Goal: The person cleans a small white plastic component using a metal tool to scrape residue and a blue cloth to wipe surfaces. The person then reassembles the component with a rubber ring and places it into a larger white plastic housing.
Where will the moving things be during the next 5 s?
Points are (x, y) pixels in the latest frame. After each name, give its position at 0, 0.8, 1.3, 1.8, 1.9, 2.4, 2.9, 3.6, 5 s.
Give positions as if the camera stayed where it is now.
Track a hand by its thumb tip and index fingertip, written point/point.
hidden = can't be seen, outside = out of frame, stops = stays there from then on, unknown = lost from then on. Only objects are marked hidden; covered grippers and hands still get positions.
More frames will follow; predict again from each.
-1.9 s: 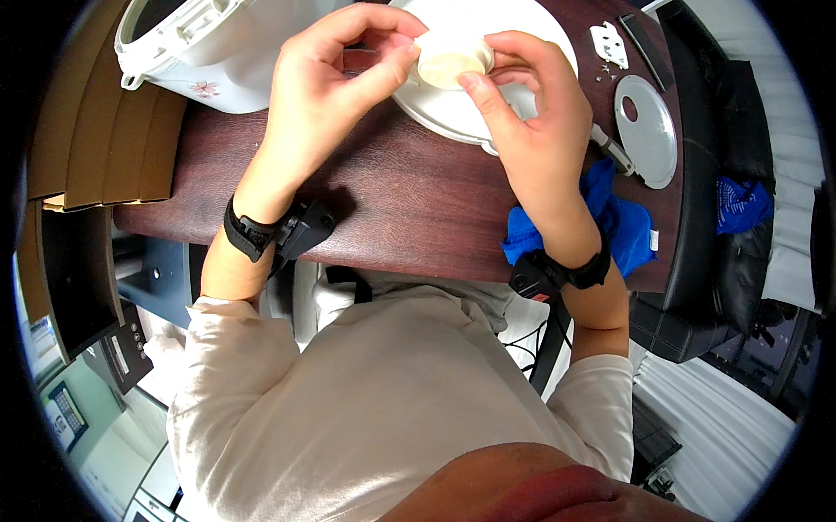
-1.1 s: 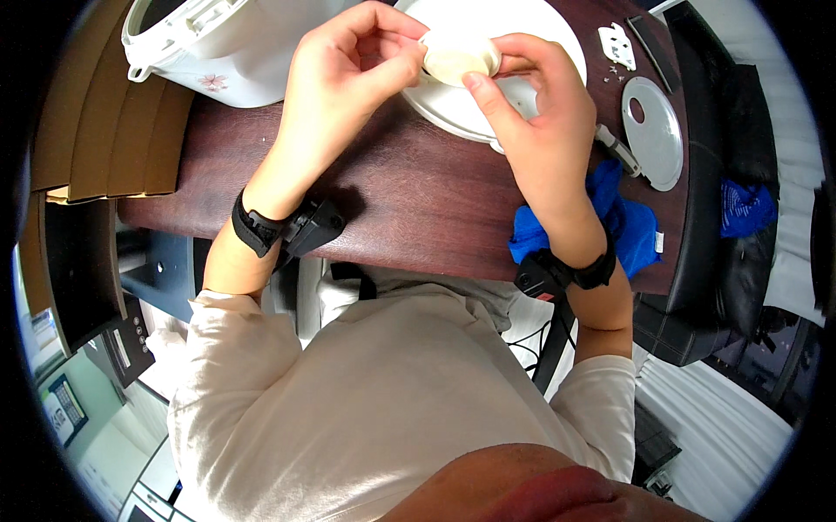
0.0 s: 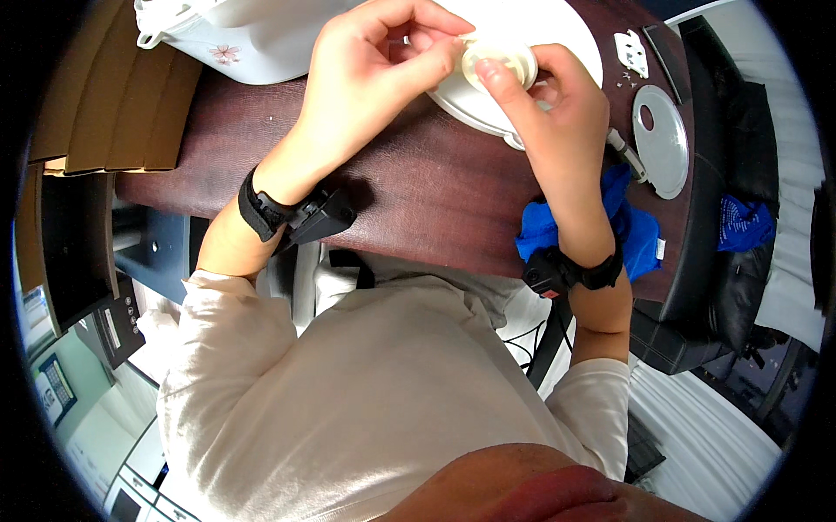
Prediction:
small white plastic valve cap: (498, 63) (485, 75) (529, 35) (493, 43) (493, 45) (488, 43) (490, 57) (494, 87) (508, 81)
left hand: (448, 48)/(459, 31) (452, 43)/(462, 30) (442, 25)/(447, 15) (458, 47)/(470, 19) (458, 49)/(473, 22) (482, 57)/outside (490, 93)/(504, 24) (468, 53)/(487, 51) (439, 61)/(441, 29)
right hand: (478, 72)/(507, 73) (477, 85)/(496, 81) (517, 50)/(518, 45) (488, 68)/(484, 53) (489, 67)/(483, 52) (512, 65)/(479, 42) (502, 75)/(479, 55) (529, 86)/(498, 72) (512, 130)/(519, 81)

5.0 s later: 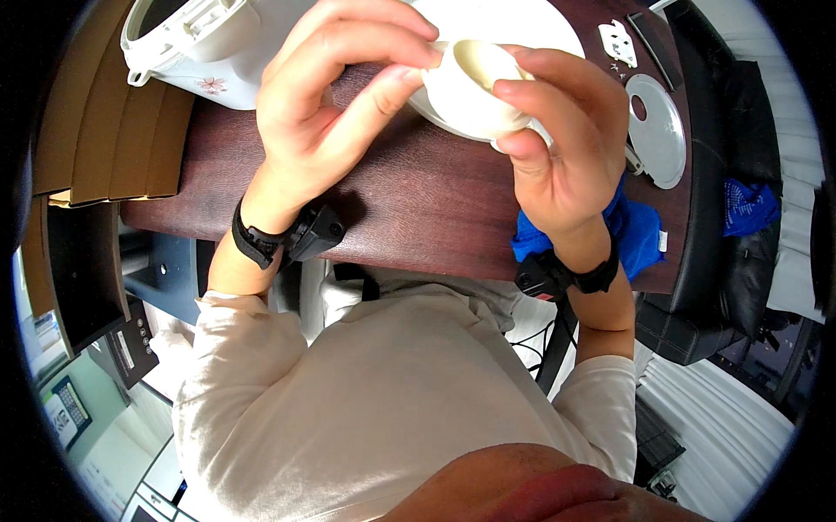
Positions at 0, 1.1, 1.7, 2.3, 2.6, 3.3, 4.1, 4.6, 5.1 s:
small white plastic valve cap: (477, 89) (457, 70) (467, 60) (440, 34) (432, 52) (425, 52) (428, 56) stops
large white plastic cooker lid: (489, 61) (489, 61) (489, 61) (489, 61) (489, 61) (469, 58) stops
left hand: (407, 77)/(407, 45) (418, 43)/(476, 24) (443, 68)/(468, 23) (454, 49)/(458, 9) (435, 63)/(451, 33) (443, 59)/(425, 29) (441, 72)/(438, 30) (438, 74)/(437, 36) (422, 75)/(444, 33)
right hand: (485, 138)/(486, 88) (462, 122)/(476, 102) (478, 96)/(487, 84) (567, 31)/(564, 21) (566, 30)/(561, 20) (535, 45)/(576, 22) (539, 52)/(570, 19) (533, 45)/(574, 19) (540, 51)/(569, 21)

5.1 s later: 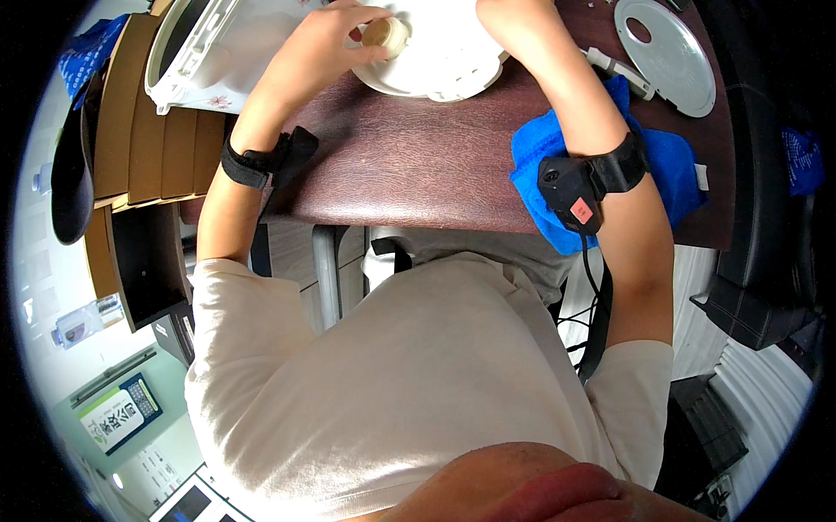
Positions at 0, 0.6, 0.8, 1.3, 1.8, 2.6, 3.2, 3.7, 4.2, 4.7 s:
small white plastic valve cap: (384, 37) (383, 37) (381, 36) (376, 2) outside outside (399, 4) outside (422, 8) (413, 19)
white rubber ring: hidden hidden hidden hidden hidden hidden (417, 9) outside (425, 9) (414, 20)
left hand: (388, 51)/(397, 10) (388, 49)/(397, 11) (385, 48)/(393, 12) (370, 18)/outside (391, 26)/outside (400, 20)/outside outside outside outside (369, 7)/outside
right hand: outside outside outside outside (395, 5)/(420, 14) outside outside outside outside outside/(421, 0)

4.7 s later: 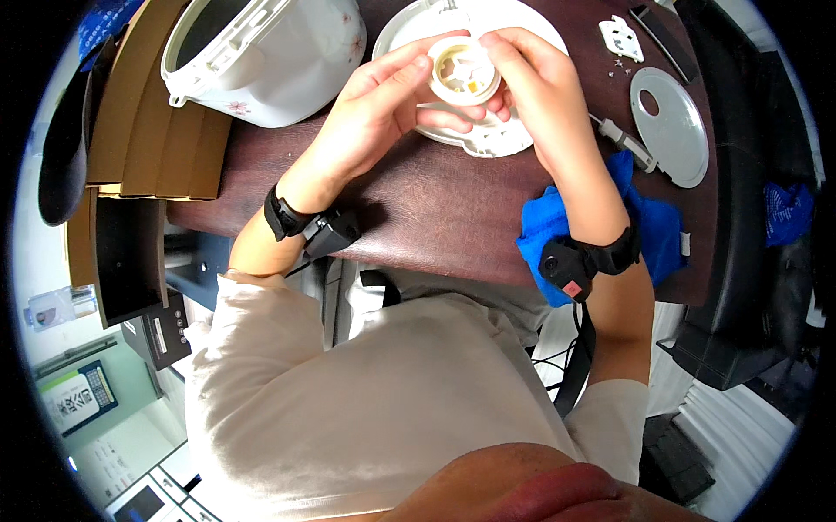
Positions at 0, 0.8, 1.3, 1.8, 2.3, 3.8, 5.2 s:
small white plastic valve cap: (462, 70) (446, 61) (390, 40) (421, 65) (429, 67) (422, 66) (388, 152)
large white plastic cooker lid: (470, 70) (470, 70) (470, 70) (470, 70) (470, 70) (470, 70) (462, 143)
white rubber ring: (464, 72) (446, 61) hidden hidden hidden hidden hidden
left hand: (429, 51)/(470, 43) (393, 41)/(453, 35) (383, 39)/(392, 18) (416, 69)/(427, 42) (433, 84)/(445, 49) (417, 71)/(422, 40) (395, 173)/(401, 130)
right hand: (484, 40)/(471, 51) (491, 38)/(476, 38) (508, 29)/(497, 30) (512, 34)/(505, 35) (510, 28)/(502, 34) (454, 65)/(455, 77) (527, 70)/(533, 48)

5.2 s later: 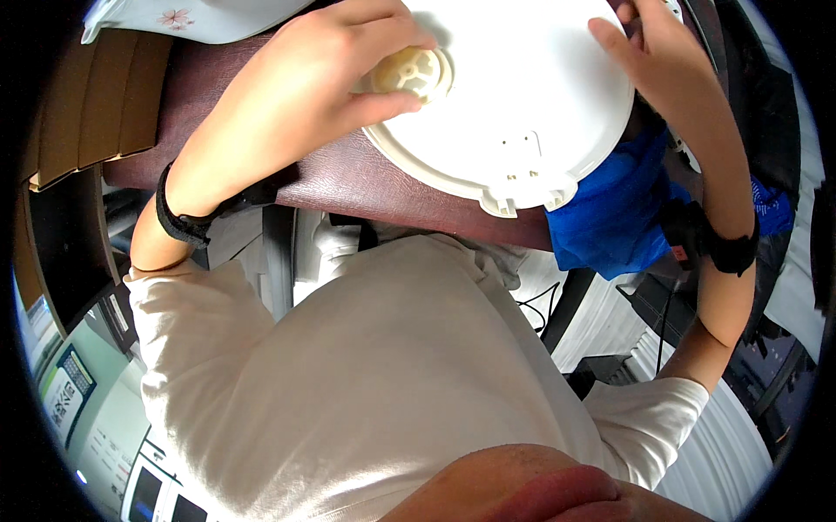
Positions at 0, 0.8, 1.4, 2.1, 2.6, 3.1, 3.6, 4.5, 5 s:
large white plastic cooker lid: (496, 74) (497, 80) (494, 81) (499, 85) (506, 89) (501, 91) (501, 91) (501, 91) (490, 79)
left hand: (417, 105)/(437, 46) (410, 97)/(443, 43) (395, 91)/(454, 53) (408, 93)/(463, 45) (401, 91)/(458, 43) (416, 105)/(452, 48) (410, 111)/(444, 55) (410, 109)/(448, 55) (405, 112)/(458, 73)
right hand: (606, 17)/outside (609, 34)/(619, 33) (610, 42)/(618, 38) (618, 44)/(626, 39) (610, 39)/(631, 23) (484, 57)/(516, 74) (466, 73)/(493, 107) (471, 70)/(489, 105) outside

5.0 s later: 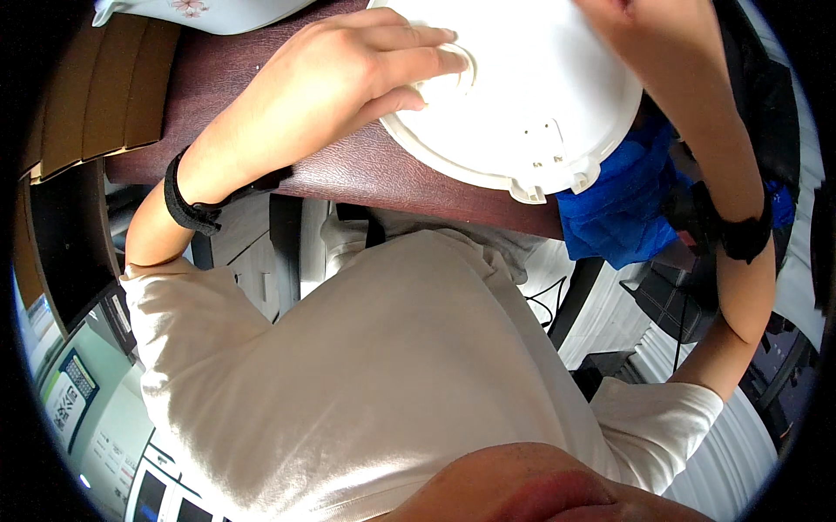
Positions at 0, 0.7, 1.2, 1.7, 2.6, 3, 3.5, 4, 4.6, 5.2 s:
small white plastic valve cap: (438, 70) (435, 68) (430, 66) (428, 64) (372, 49) (397, 84) (408, 89) (407, 92) (408, 110) (421, 116)
left hand: (425, 99)/(479, 61) (412, 94)/(454, 49) (406, 97)/(442, 45) (402, 95)/(429, 39) (348, 84)/(353, 10) (372, 112)/(396, 49) (387, 124)/(408, 54) (381, 127)/(401, 52) (380, 154)/(401, 71) (394, 163)/(415, 76)
right hand: outside (616, 17)/outside (604, 12)/outside (502, 75)/(497, 55) (460, 85)/(468, 39) (461, 84)/(473, 44) (457, 90)/(464, 41) (463, 62)/(482, 34) (482, 40)/(496, 33) (483, 41)/(504, 35)

